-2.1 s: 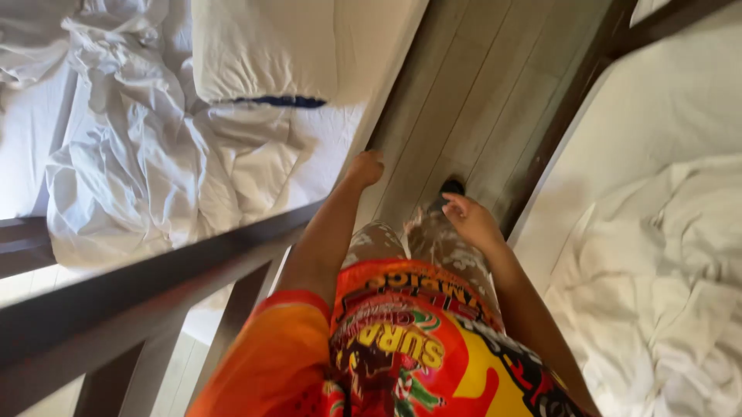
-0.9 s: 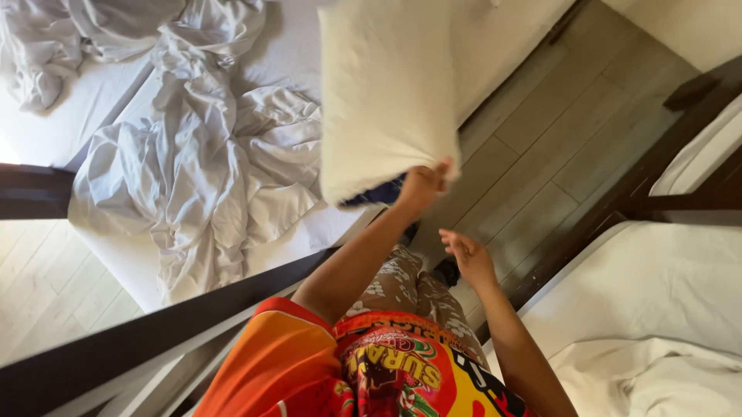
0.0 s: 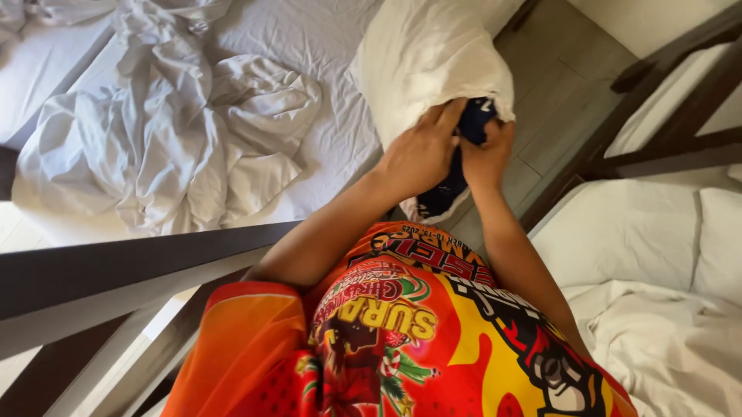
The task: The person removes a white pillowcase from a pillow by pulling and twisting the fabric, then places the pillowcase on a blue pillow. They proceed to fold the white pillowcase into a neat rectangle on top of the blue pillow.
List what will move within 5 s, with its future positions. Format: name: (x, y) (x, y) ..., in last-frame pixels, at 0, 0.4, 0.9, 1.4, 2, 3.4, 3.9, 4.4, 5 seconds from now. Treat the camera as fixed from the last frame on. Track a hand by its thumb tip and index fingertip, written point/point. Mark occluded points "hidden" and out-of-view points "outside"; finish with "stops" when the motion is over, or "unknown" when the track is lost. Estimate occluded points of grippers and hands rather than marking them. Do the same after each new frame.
white pillowcase: (423, 58) (398, 48) (397, 55) (371, 57) (400, 55) (427, 47) (411, 55) stops
navy blue star-patterned pillow: (454, 162) (435, 147) (462, 108) (451, 66) (459, 101) (486, 127) (471, 130) (475, 117) (454, 126)
left hand: (454, 140)/(457, 95) (444, 79)/(455, 55) (372, 136)/(384, 119) (371, 130)/(355, 137) (375, 112)/(371, 109) (405, 80)/(415, 76) (399, 104)/(403, 114) (388, 112)/(377, 84) (400, 140)/(390, 115)
right hand: (464, 138)/(474, 122) (431, 147)/(441, 127) (506, 81)/(500, 94) (521, 39)/(496, 48) (523, 92)/(510, 97) (444, 130)/(451, 120) (496, 103)/(495, 101) (526, 75)/(519, 88) (550, 123)/(549, 152)

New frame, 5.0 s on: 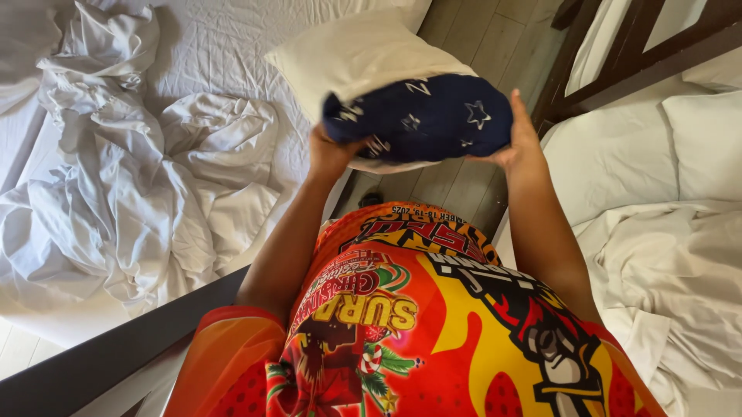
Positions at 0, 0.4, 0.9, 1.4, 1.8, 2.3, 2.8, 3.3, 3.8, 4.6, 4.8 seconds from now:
white pillowcase: (354, 58) (345, 57) (313, 44) (308, 44) (284, 40) (359, 84) (316, 92) (302, 81) (283, 57) (315, 103) (317, 99)
navy blue star-patterned pillow: (417, 116) (406, 144) (373, 152) (367, 152) (376, 124) (435, 155) (407, 143) (378, 141) (382, 129) (461, 157) (453, 164)
left hand: (370, 145)/(353, 124) (398, 106)/(396, 101) (362, 77)/(370, 68) (374, 97)/(378, 71) (346, 13)/(349, 7) (379, 112)/(376, 106) (380, 84)/(370, 64) (303, 74)/(303, 60) (322, 30)/(327, 27) (416, 112)/(394, 90) (410, 113)/(395, 97)
right hand: (508, 86)/(515, 114) (458, 110)/(462, 98) (400, 157)/(404, 160) (396, 174)/(397, 172) (398, 175)/(391, 172) (488, 120)/(512, 118) (427, 134)/(430, 130) (421, 176)/(406, 171) (424, 173)/(412, 161) (435, 131)/(436, 137) (430, 150)/(429, 153)

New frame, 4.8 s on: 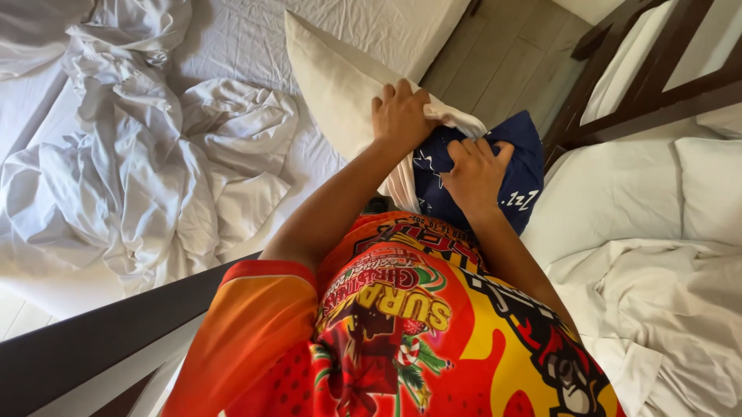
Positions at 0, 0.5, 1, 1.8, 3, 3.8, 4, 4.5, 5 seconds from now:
white pillowcase: (345, 93) (341, 106) (346, 72) (469, 46) (644, 387) (638, 317) (644, 318) (627, 293) (647, 258)
navy blue star-patterned pillow: (475, 171) (462, 153) (460, 155) (501, 201) (527, 416) outside (516, 410) (517, 366) (548, 349)
left hand: (436, 117)/(423, 100) (382, 95)/(375, 81) (361, 112)/(363, 93) (418, 103)/(433, 78) (557, 398)/(589, 403) (599, 358)/(590, 356) (597, 355)/(589, 356) (663, 288)/(676, 294) (622, 271)/(635, 278)
right hand: (454, 155)/(453, 158) (466, 153)/(462, 156) (459, 132)/(477, 128) (624, 217)/(630, 214) (525, 388)/(534, 401) outside (536, 350)/(571, 405) (528, 331)/(539, 348) (549, 321)/(550, 338)

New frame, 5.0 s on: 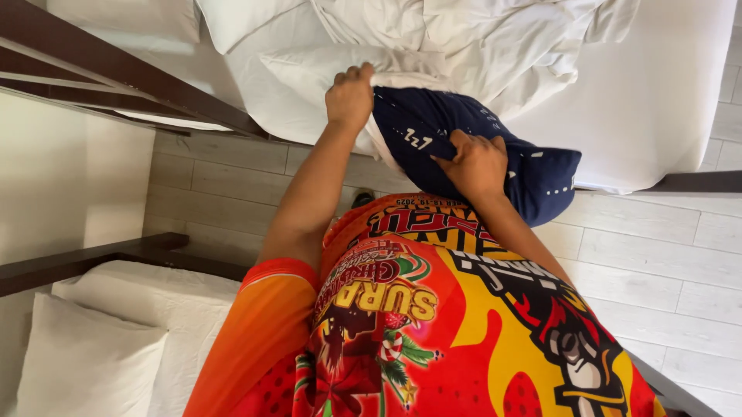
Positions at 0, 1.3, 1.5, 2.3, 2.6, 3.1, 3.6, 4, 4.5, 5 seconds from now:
white pillowcase: (342, 72) (338, 62) (339, 81) (380, 75) (385, 59) (342, 88) (358, 101) (351, 102) (367, 80) (345, 114)
navy blue star-patterned pillow: (470, 151) (474, 162) (461, 161) (488, 145) (536, 107) (481, 149) (498, 178) (501, 183) (536, 158) (476, 158)
left hand: (364, 86)/(366, 74) (416, 96)/(407, 64) (390, 107)/(390, 105) (377, 140)/(377, 131) (421, 99)/(419, 57) (361, 118)/(369, 104) (377, 137)/(383, 117) (418, 146)/(417, 116) (443, 114)/(420, 101) (358, 104)/(360, 109)
right hand: (440, 156)/(457, 154) (443, 156)/(461, 149) (457, 114)/(472, 118) (510, 68)/(506, 80) (456, 95)/(474, 107) (452, 175)/(467, 166) (422, 166)/(447, 146) (429, 162)/(436, 157) (447, 152)/(444, 150) (429, 176)/(432, 166)

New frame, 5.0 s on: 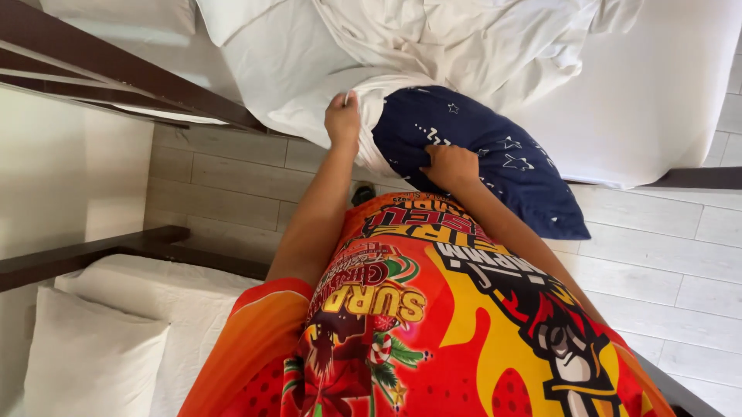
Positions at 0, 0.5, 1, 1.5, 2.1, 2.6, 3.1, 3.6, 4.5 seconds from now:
white pillowcase: (342, 107) (359, 86) (368, 86) (381, 95) (429, 57) (445, 55) (433, 43) (423, 64) (371, 87)
navy blue star-patterned pillow: (475, 153) (484, 159) (472, 159) (509, 164) (501, 172) (503, 164) (448, 156) (510, 172) (489, 183)
left hand: (355, 96)/(358, 102) (404, 134)/(378, 116) (360, 109)/(366, 92) (414, 108)/(421, 81) (443, 147)/(428, 125) (436, 111)/(440, 113) (421, 106)/(410, 96) (425, 16)/outside (324, 10)/(326, 4)
right hand: (427, 171)/(430, 161) (440, 157)/(451, 152) (454, 148)/(469, 142) (439, 121)/(446, 106) (489, 83)/(488, 84) (535, 80)/(532, 80) (507, 91)/(500, 93) (474, 103)/(471, 95) (450, 139)/(452, 141)

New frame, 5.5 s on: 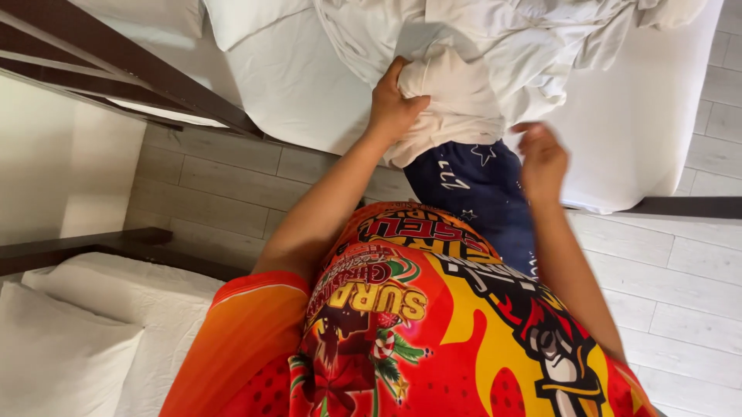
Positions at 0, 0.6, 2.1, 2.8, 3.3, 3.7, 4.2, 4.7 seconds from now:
white pillowcase: (446, 102) (468, 106) (417, 90) (374, 109) (398, 116) (422, 113) (396, 97) (353, 96)
navy blue star-patterned pillow: (475, 191) (488, 213) (541, 196) (541, 184) (524, 192) (501, 216) (488, 205) (498, 200)
left hand: (422, 101)/(414, 65) (392, 146)/(393, 88) (308, 46)/(314, 54) (289, 17)/(296, 20) (359, 21)/(348, 8) (414, 28)/(404, 27) outside outside
right hand: (526, 128)/(509, 135) (534, 114)/(540, 118) (528, 165)/(519, 162) (470, 177)/(465, 179) (488, 151)/(496, 148) (491, 151)/(497, 146) (472, 183)/(471, 164) (480, 187)/(468, 160)

